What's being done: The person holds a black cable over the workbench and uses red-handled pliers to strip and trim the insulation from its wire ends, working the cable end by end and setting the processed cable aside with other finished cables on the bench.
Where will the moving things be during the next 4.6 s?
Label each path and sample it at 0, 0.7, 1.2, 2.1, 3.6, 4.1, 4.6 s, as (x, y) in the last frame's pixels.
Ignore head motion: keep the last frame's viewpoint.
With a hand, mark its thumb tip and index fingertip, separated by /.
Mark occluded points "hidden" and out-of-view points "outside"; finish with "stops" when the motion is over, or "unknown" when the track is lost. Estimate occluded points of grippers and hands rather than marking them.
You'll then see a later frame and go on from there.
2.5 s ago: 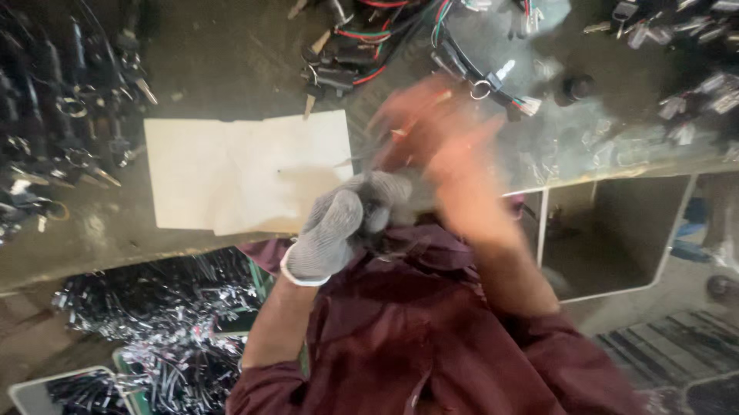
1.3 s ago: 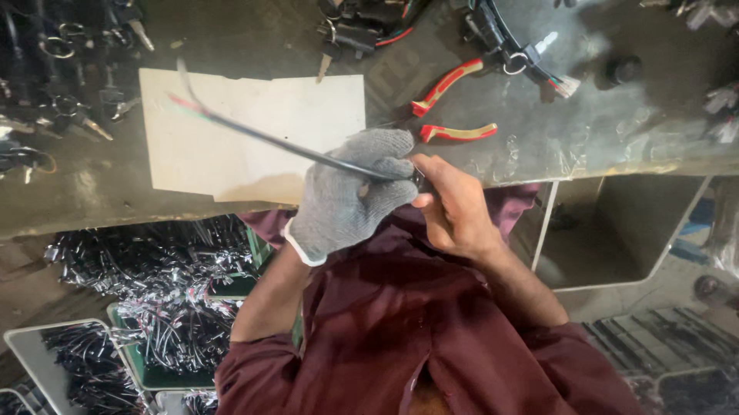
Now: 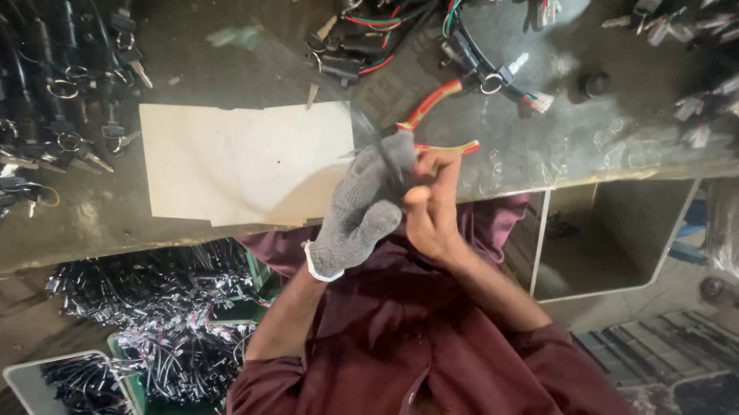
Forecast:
red-handled pliers: (427, 122) (477, 172) (425, 190) (407, 205) (402, 140) (446, 119) (446, 119)
black cable with key switch: (375, 144) (413, 148) (440, 155) (413, 133) (275, 153) hidden hidden
left hand: (400, 207)/(393, 193) (408, 231)/(398, 186) (403, 243)/(389, 164) (379, 199)/(367, 167) (301, 174)/(275, 123) (357, 151)/(338, 85) (334, 136)/(282, 78)
right hand: (414, 192)/(419, 174) (418, 190)/(422, 172) (400, 186)/(425, 168) (396, 217)/(410, 190) (393, 170)/(410, 121) outside outside

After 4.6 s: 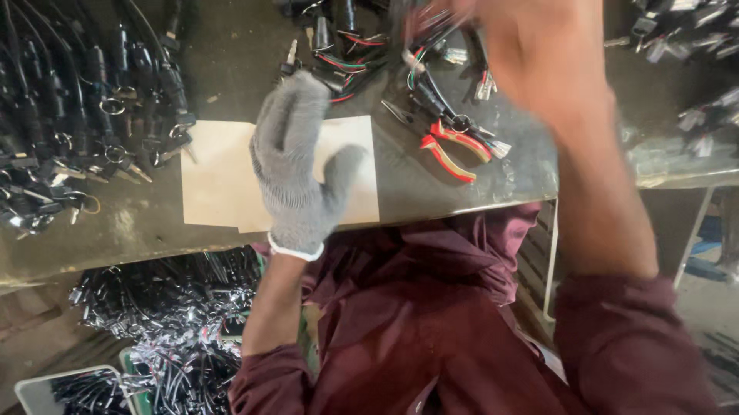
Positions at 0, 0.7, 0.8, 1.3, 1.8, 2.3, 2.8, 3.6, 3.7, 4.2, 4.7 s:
black cable with key switch: (433, 23) (357, 270) (382, 259) (457, 259) (446, 189) (342, 198) (343, 186) (392, 148) (386, 164) (365, 198) (347, 146)
left hand: (358, 152)/(315, 101) (424, 210)/(443, 198) (403, 210)/(427, 205) (450, 296)/(453, 258) (435, 224)/(442, 213) (417, 207)/(405, 182) (415, 206)/(392, 183) (423, 214)/(408, 165) (431, 231)/(439, 186) (429, 251)/(431, 238) (362, 191)/(377, 168)
right hand: (486, 25)/(466, 22) (410, 269)/(399, 255) (408, 272)/(405, 255) (485, 261)/(462, 227) (702, 144)/(618, 157) (423, 223)/(425, 172) (429, 212)/(427, 182) (429, 215)/(424, 219) (423, 221)/(423, 228) (431, 262)/(404, 237) (421, 175)/(461, 129)

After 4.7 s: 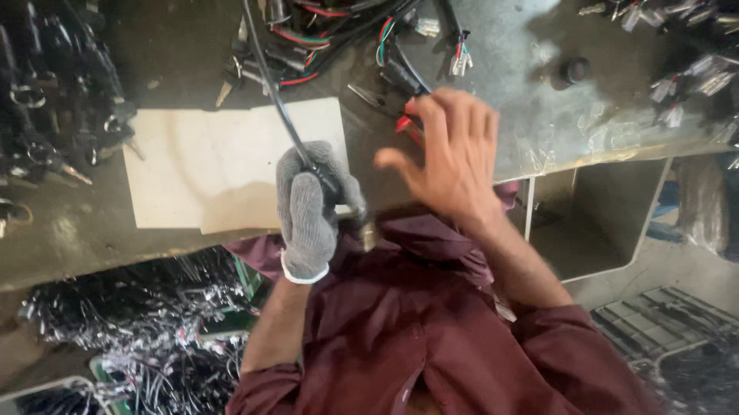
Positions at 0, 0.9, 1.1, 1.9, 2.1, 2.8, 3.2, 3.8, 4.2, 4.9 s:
red-handled pliers: (404, 121) (394, 185) (393, 187) (404, 192) (398, 196) (398, 201) (393, 183) (403, 121) stops
black cable with key switch: (291, 133) (425, 158) (420, 153) (407, 139) (395, 135) (430, 188) (420, 138) hidden hidden hidden
black cable with key switch: hidden hidden hidden hidden hidden hidden hidden (307, 12) (424, 85) (335, 221)
left hand: (311, 181)/(328, 155) (353, 203)/(355, 161) (362, 225)/(359, 155) (367, 208)/(351, 175) (356, 212)/(348, 173) (396, 250)/(382, 177) (382, 209)/(354, 151) (269, 131)/(228, 65) (346, 210)/(361, 178) (319, 213)/(329, 196)
right hand: (379, 160)/(417, 109) (369, 180)/(394, 163) (369, 185)/(407, 169) (408, 195)/(413, 179) (383, 213)/(400, 186) (357, 198)/(392, 177) (380, 191)/(393, 168) (345, 45)/(331, 25) (429, 105)/(434, 67) (332, 235)/(341, 212)

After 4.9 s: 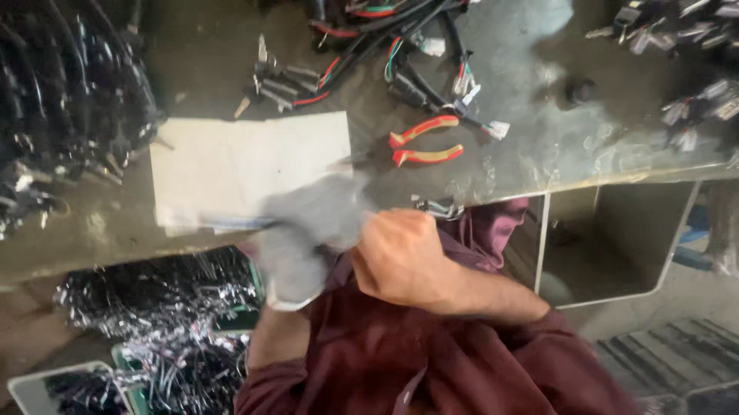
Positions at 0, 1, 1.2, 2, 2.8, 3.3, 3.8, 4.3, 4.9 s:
red-handled pliers: (411, 145) (411, 145) (411, 145) (411, 145) (411, 145) (411, 145) (405, 137) (387, 187) (386, 194)
black cable with key switch: (335, 236) (312, 174) (312, 220) (358, 151) (308, 237) (355, 152) (396, 144) (415, 166) (399, 152)
left hand: (319, 228)/(329, 213) (338, 203)/(342, 173) (363, 209)/(345, 187) (393, 224)/(372, 173) (372, 280)/(382, 249) (366, 206)/(379, 168) (349, 202)/(364, 186) (341, 210)/(356, 175) (384, 241)/(358, 176)
right hand: (333, 249)/(342, 228) (365, 211)/(352, 189) (387, 205)/(381, 176) (392, 198)/(378, 189) (387, 263)/(353, 226) (371, 214)/(393, 163) (405, 158)/(431, 117) (400, 181)/(387, 165) (373, 196)/(389, 175)

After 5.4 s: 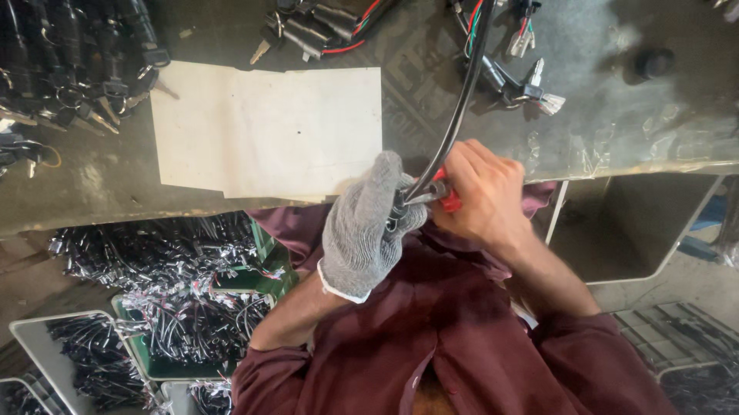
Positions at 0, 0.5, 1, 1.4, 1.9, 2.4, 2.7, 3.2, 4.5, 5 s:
red-handled pliers: (439, 191) (431, 196) (427, 192) (429, 193) (436, 204) (441, 187) (437, 178) (441, 195) (440, 128) (440, 128)
black cable with key switch: (450, 136) (440, 128) (438, 126) (445, 118) (480, 179) (470, 130) (463, 127) (481, 156) hidden hidden
black cable with key switch: hidden hidden hidden hidden hidden hidden hidden hidden outside (492, 116)
left hand: (419, 212)/(389, 155) (397, 194)/(392, 146) (416, 203)/(388, 143) (393, 184)/(388, 148) (427, 250)/(432, 176) (421, 210)/(382, 137) (414, 206)/(388, 156) (432, 237)/(432, 170) (406, 140)/(377, 74) (441, 224)/(432, 198)
right hand: (422, 185)/(443, 168) (415, 208)/(433, 182) (414, 199)/(430, 177) (415, 205)/(432, 176) (383, 188)/(423, 171) (434, 184)/(446, 164) (442, 162)/(464, 163) (399, 158)/(426, 159) outside (501, 134)/(460, 142)

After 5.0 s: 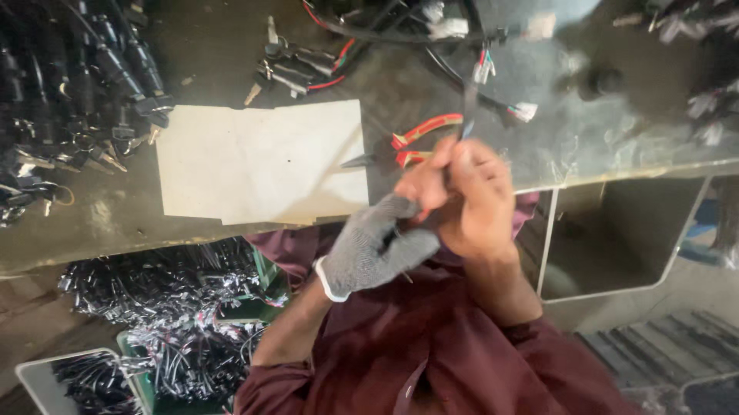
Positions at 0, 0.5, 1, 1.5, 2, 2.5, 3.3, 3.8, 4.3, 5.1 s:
black cable with key switch: (465, 133) (568, 181) (315, 214) (487, 285) (394, 248) (325, 188) (323, 214) (339, 188) (332, 203) (331, 146)
left hand: (430, 235)/(420, 211) (460, 223)/(462, 194) (315, 236)/(345, 218) (480, 321)/(466, 275) (378, 228)/(393, 258) (378, 207)/(374, 184) (409, 218)/(386, 194) (412, 217)/(402, 185) (406, 231)/(408, 192) (351, 194)/(359, 165)
right hand: (472, 147)/(437, 157) (537, 198)/(505, 178) (370, 232)/(375, 208) (722, 280)/(614, 317) (581, 105)/(480, 91) (413, 221)/(406, 189) (431, 209)/(409, 181) (418, 212)/(408, 185) (402, 217)/(378, 205) (390, 203)/(408, 144)

